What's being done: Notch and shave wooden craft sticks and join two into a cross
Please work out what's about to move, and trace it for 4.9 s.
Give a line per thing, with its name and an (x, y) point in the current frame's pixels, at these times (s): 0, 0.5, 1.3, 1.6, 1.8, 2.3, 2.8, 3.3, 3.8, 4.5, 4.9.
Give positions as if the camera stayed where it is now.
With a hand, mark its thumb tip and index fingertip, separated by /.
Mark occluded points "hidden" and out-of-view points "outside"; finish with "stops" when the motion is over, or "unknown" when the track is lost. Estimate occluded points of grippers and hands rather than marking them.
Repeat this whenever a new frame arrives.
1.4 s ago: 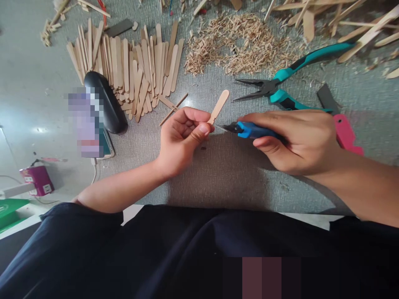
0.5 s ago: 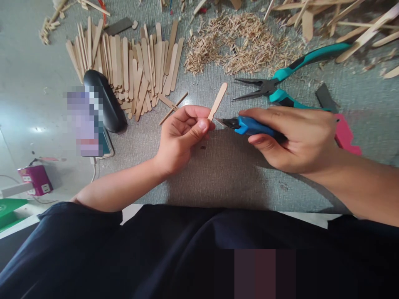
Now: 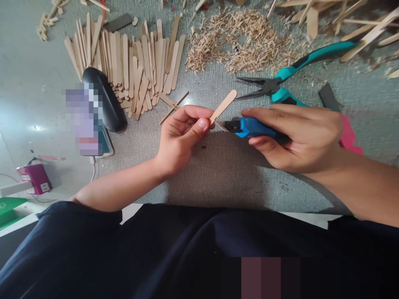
notched wooden craft stick: (218, 112) (218, 115) (218, 131) (219, 127) (220, 122) (219, 117) (220, 119) (219, 121) (219, 117) (217, 115) (219, 127)
blue utility knife: (262, 130) (261, 130) (258, 139) (256, 137) (257, 133) (258, 129) (258, 133) (257, 131) (256, 130) (258, 129) (257, 136)
left hand: (220, 116)/(211, 119) (220, 117)/(208, 122) (227, 139)/(205, 139) (228, 138)/(203, 136) (227, 129)/(206, 131) (225, 123)/(211, 125) (222, 126)/(211, 128) (228, 135)/(213, 135) (226, 126)/(213, 128) (224, 123)/(209, 126) (226, 143)/(207, 137)
right hand: (244, 139)/(236, 116) (242, 141)/(233, 118) (239, 146)/(228, 126) (238, 144)/(231, 119) (238, 142)/(235, 114) (236, 141)/(242, 110) (236, 143)/(236, 120) (233, 140)/(237, 117) (235, 142)/(240, 111) (237, 140)/(238, 114) (240, 147)/(231, 120)

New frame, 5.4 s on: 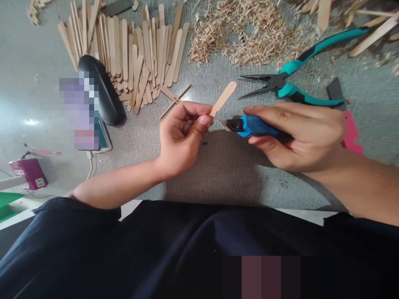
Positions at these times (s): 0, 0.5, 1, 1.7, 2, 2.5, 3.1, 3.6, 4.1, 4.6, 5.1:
notched wooden craft stick: (217, 107) (218, 105) (219, 105) (225, 122) (223, 123) (223, 115) (223, 118) (222, 117) (221, 114) (218, 110) (219, 110)
left hand: (226, 117)/(209, 115) (219, 110)/(209, 114) (219, 111)/(210, 114) (230, 138)/(212, 133) (230, 142)/(213, 136) (233, 123)/(213, 127) (230, 128)/(209, 129) (227, 126)/(212, 127) (227, 118)/(212, 124) (224, 114)/(209, 123) (217, 117)/(210, 118)
right hand: (244, 141)/(237, 114) (241, 133)/(239, 109) (242, 134)/(241, 110) (245, 143)/(233, 121) (241, 142)/(233, 120) (238, 140)/(245, 105) (240, 141)/(232, 121) (237, 138)/(241, 106) (239, 142)/(248, 102) (241, 141)/(244, 105) (241, 139)/(240, 109)

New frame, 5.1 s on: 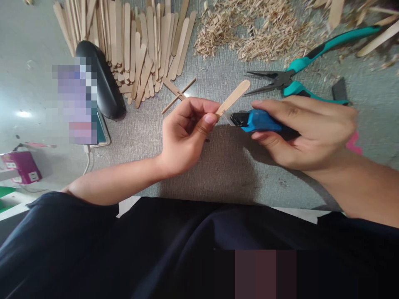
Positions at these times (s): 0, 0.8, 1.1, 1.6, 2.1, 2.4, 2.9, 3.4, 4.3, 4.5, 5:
notched wooden craft stick: (225, 105) (223, 101) (226, 105) (229, 115) (227, 117) (228, 114) (229, 114) (228, 115) (227, 113) stops
left hand: (223, 112)/(215, 113) (224, 111)/(214, 112) (224, 110)/(216, 114) (233, 131)/(214, 127) (235, 132)/(212, 129) (234, 126)/(215, 126) (235, 128)/(214, 126) (234, 122)/(213, 126) (239, 119)/(217, 126) (239, 118)/(218, 123) (235, 115)/(218, 121)
right hand: (244, 137)/(245, 106) (246, 133)/(246, 104) (245, 134)/(244, 106) (247, 138)/(235, 120) (244, 140)/(241, 111) (243, 139)/(252, 103) (241, 141)/(240, 114) (242, 139)/(249, 102) (242, 134)/(249, 102) (241, 137)/(245, 106) (241, 138)/(241, 113)

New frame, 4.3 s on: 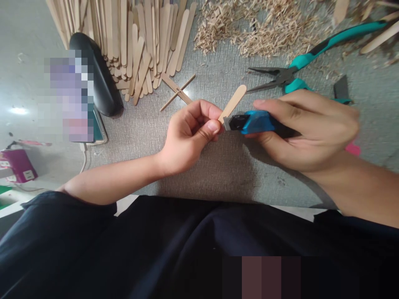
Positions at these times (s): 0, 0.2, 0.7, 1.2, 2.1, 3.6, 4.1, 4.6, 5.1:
notched wooden craft stick: (228, 110) (227, 109) (227, 109) (226, 105) (227, 106) (224, 102) (224, 99) stops
blue utility knife: (263, 122) (266, 122) (267, 122) (265, 120) (267, 122) (271, 116) (269, 117) (266, 115) (265, 115)
left hand: (241, 117)/(217, 124) (241, 116)/(218, 121) (236, 113)/(218, 119) (232, 110)/(216, 118) (238, 110)/(214, 120) (231, 104)/(215, 113) (226, 107)/(216, 114) (225, 106)/(214, 110) (223, 108)/(216, 109)
right hand: (242, 132)/(250, 99) (241, 136)/(246, 103) (242, 137)/(241, 110) (242, 135)/(246, 102) (244, 135)/(240, 111) (247, 136)/(254, 97) stops

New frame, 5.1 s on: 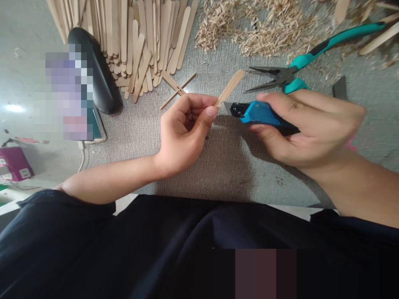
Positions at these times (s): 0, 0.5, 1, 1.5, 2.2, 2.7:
left hand: (223, 107)/(216, 107) (221, 100)/(211, 106) (219, 100)/(210, 102) (230, 104)/(214, 108) (225, 105)/(209, 98) (210, 110)/(204, 94)

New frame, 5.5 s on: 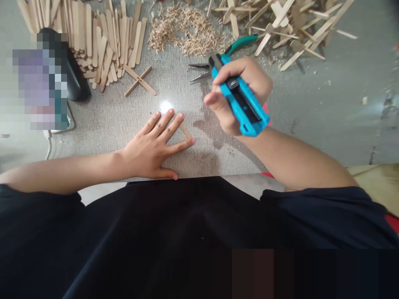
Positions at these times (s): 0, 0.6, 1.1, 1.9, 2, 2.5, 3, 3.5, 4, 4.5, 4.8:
notched wooden craft stick: (181, 127) (170, 119) (172, 121) (174, 125) (175, 125) (173, 123) (175, 124) (169, 128) (169, 134) (169, 133) (166, 134)
blue utility knife: (238, 96) (216, 125) (205, 138) (207, 137) (208, 136) (203, 146) (203, 144) (210, 142) (212, 144) (213, 148) (215, 156)
left hand: (173, 175)/(192, 140) (175, 169)/(181, 129) (174, 167)/(182, 129) (172, 159)/(177, 121) (171, 155)/(178, 120) (171, 151)/(179, 117) (171, 148)/(176, 123) (163, 123)/(160, 129) (159, 127)/(156, 137) (159, 131)/(159, 134) (156, 129)/(148, 140)
right hand: (208, 95)/(215, 86) (187, 127)/(187, 126) (183, 136)/(173, 126) (184, 136)/(180, 130) (183, 135)/(180, 130) (178, 134)/(175, 133) (182, 136)/(180, 134) (186, 144)/(181, 138) (187, 147)/(184, 139) (185, 149)/(178, 144) (186, 153)/(178, 151)

